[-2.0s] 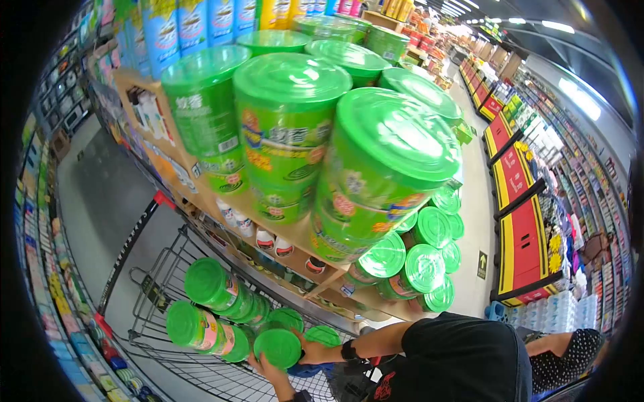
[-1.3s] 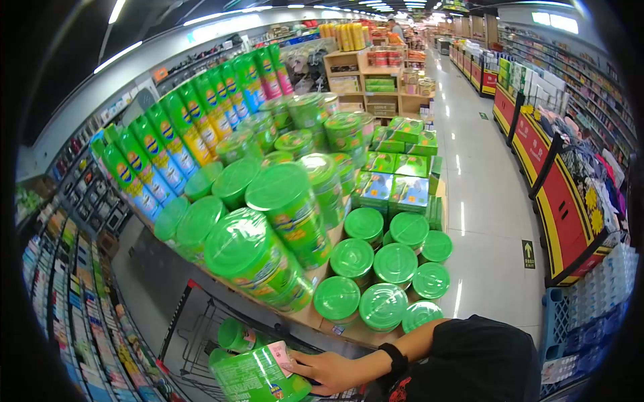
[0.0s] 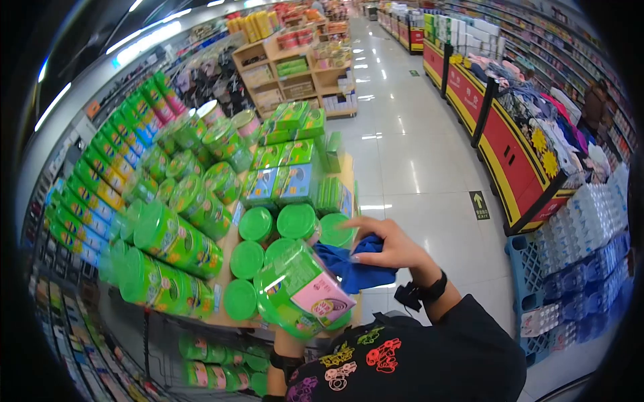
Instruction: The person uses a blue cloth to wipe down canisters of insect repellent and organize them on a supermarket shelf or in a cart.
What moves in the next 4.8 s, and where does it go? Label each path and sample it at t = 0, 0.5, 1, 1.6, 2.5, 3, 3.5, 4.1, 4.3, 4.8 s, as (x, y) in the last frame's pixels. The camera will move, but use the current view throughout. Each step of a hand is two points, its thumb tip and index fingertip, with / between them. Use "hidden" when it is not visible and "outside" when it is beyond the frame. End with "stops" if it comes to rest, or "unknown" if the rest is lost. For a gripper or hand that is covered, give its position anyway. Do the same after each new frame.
blue cloth: (357, 267) (360, 270) (336, 291) (342, 289) (357, 287) (356, 300) (368, 309) (361, 302) (371, 301) (365, 310)
green and pink repellent canister: (303, 291) (306, 269) (293, 244) (284, 246) (292, 256) (314, 290) (329, 302) (327, 305) stops
left hand: (275, 285)/(301, 270) (257, 257)/(294, 244) (228, 272)/(254, 236) (233, 249)/(267, 228) (268, 268)/(259, 258) (280, 300)/(286, 291) (313, 303)/(301, 294) (320, 311)/(302, 305) (314, 318)/(299, 317) (306, 316)/(316, 313)
right hand: (357, 262)/(344, 226) (350, 295)/(322, 215) (317, 281)/(322, 204) (319, 270)/(313, 213) (330, 260)/(317, 238) (338, 281)/(321, 268) (353, 307)/(333, 284) (352, 300)/(336, 280) (358, 305)/(344, 283) (347, 314)/(332, 284)

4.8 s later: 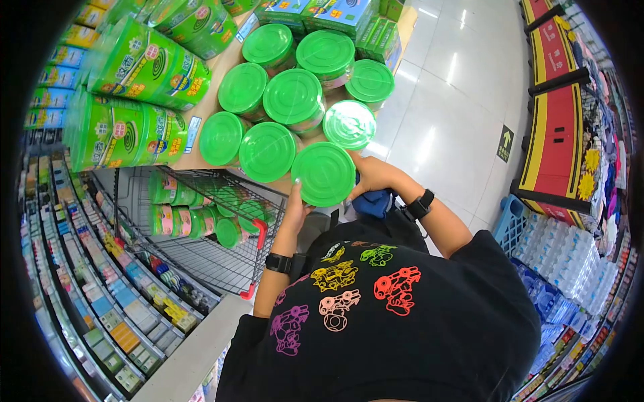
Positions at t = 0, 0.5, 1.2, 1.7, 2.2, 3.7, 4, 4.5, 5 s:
blue cloth: (372, 203) (371, 207) (360, 213) (353, 219) (321, 278) (225, 259) (189, 241) (180, 234) (169, 247)
left hand: (297, 180)/(310, 177) (295, 179)/(309, 177) (295, 181)/(309, 178) (271, 212)/(289, 203) (259, 284)/(272, 275) (243, 272)/(251, 271) (170, 249)/(177, 247) (145, 229)/(151, 221) (140, 242)/(146, 234)
right hand: (349, 200)/(344, 151) (347, 204)/(349, 153) (344, 200)/(346, 156) (347, 195)/(362, 173) (306, 259)/(311, 251) (203, 251)/(202, 247) (168, 241)/(169, 229) (167, 229)/(162, 202) (161, 243)/(152, 214)

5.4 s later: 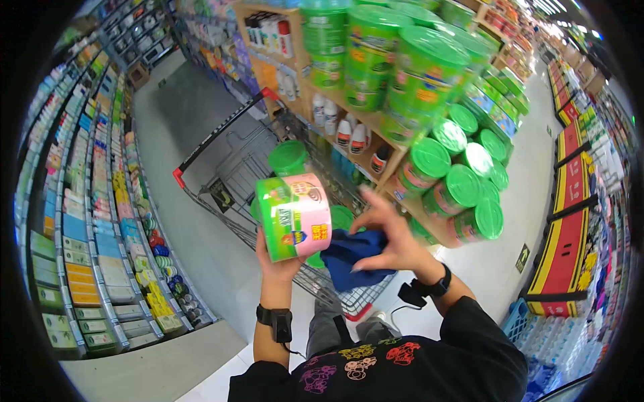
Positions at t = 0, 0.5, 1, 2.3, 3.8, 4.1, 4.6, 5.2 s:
blue cloth: (355, 258) (558, 335) (580, 329) (587, 204) (562, 233) (548, 205) (530, 200) (519, 195)
green and pink repellent canister: (293, 216) (484, 297) (527, 276) (552, 195) (547, 205) (536, 189) (519, 180) (501, 188)
left hand: (262, 223)/(290, 208) (501, 327)/(499, 292) (526, 284)/(537, 286) (551, 187)/(556, 195) (553, 204)/(538, 197) (544, 191)/(525, 184) (526, 187)/(509, 173) (506, 194)/(491, 196)
right hand: (356, 268)/(364, 191) (559, 341)/(574, 304) (569, 342)/(586, 332) (589, 204)/(593, 190) (558, 202)/(552, 193) (546, 176)/(535, 178) (526, 177)/(515, 169) (512, 184)/(502, 170)

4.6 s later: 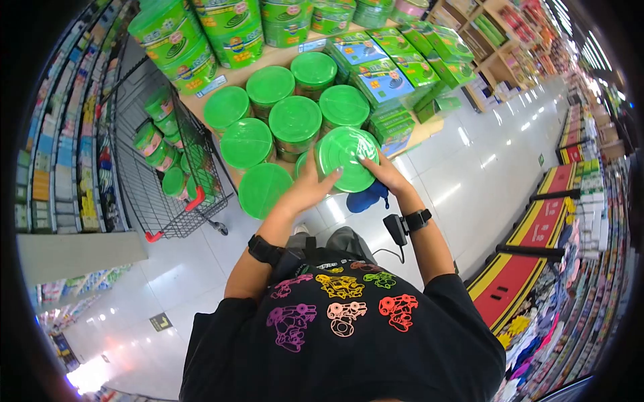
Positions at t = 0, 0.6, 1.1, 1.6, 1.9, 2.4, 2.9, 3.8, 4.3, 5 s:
blue cloth: (367, 198) (361, 185) (354, 188) (352, 199) (342, 241) (205, 306) (175, 267) (165, 211) (176, 208) (150, 167)
green and pink repellent canister: (347, 160) (327, 164) stops
left hand: (336, 170)/(312, 142) (322, 173)/(305, 170) (319, 170)/(305, 170) (328, 186)/(317, 185) (290, 256)/(293, 247) (208, 307)/(198, 298) (163, 259)/(168, 252) (164, 240)/(167, 230) (155, 233)/(157, 240) (145, 136)/(148, 139)
right hand: (359, 158)/(360, 144) (343, 163)/(343, 141) (340, 159)/(342, 147) (360, 167)/(360, 158) (340, 216)/(342, 216) (183, 307)/(183, 306) (175, 271)/(167, 255) (163, 219)/(170, 206) (175, 215)/(183, 201) (147, 160)/(156, 145)

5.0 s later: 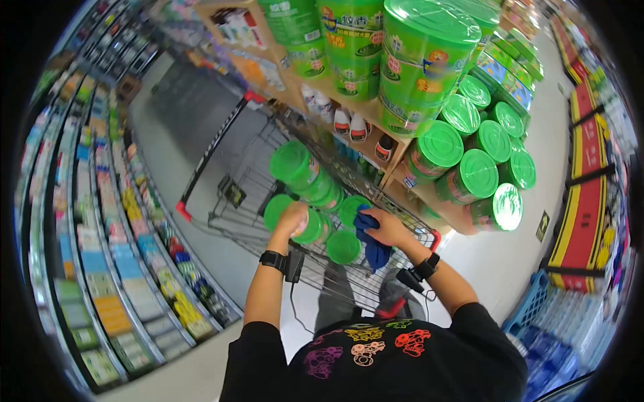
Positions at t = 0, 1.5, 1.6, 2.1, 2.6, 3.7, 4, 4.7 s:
blue cloth: (372, 239) (335, 255) (359, 284) (486, 366) (537, 372) (611, 232) (614, 218) (578, 191)
green and pink repellent canister: (295, 165) (304, 204) (323, 229) (480, 334) (549, 343) (608, 198) (609, 190) (577, 158)
left hand: (305, 206)/(304, 209) (279, 209)/(291, 199) (290, 231)/(311, 218) (463, 338)/(478, 321) (555, 329)/(556, 329) (603, 181)/(607, 193) (602, 174)/(606, 182) (580, 157)/(569, 149)
right hand: (364, 232)/(364, 209) (334, 244)/(342, 197) (357, 274)/(365, 229) (497, 355)/(504, 342) (540, 366)/(547, 362) (608, 224)/(621, 193) (612, 212)/(619, 183) (575, 181)/(576, 153)

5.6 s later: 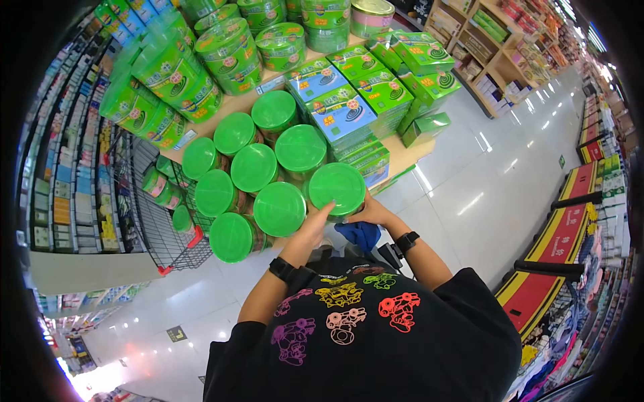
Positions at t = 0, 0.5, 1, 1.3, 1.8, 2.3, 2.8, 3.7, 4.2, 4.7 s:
blue cloth: (359, 234) (354, 233) (348, 231) (343, 231) (352, 229) (291, 289) (234, 339) (137, 268) (161, 255) (167, 257)
green and pink repellent canister: (337, 191) (332, 189) (326, 186) stops
left hand: (331, 202)/(323, 192) (329, 203)/(330, 203) (316, 197)/(324, 198) (312, 196)/(319, 194) (326, 222)/(316, 222) outside outside (138, 264)/(142, 259) (147, 242)/(155, 243) (161, 229)/(169, 233)
right hand: (348, 221)/(353, 179) (340, 218)/(351, 183) (333, 212)/(345, 183) (333, 213)/(345, 183) (355, 223)/(352, 205) (335, 256)/(332, 249) (219, 330)/(210, 325) (137, 281)/(120, 265) (165, 255)/(159, 247) (166, 255)/(166, 250)

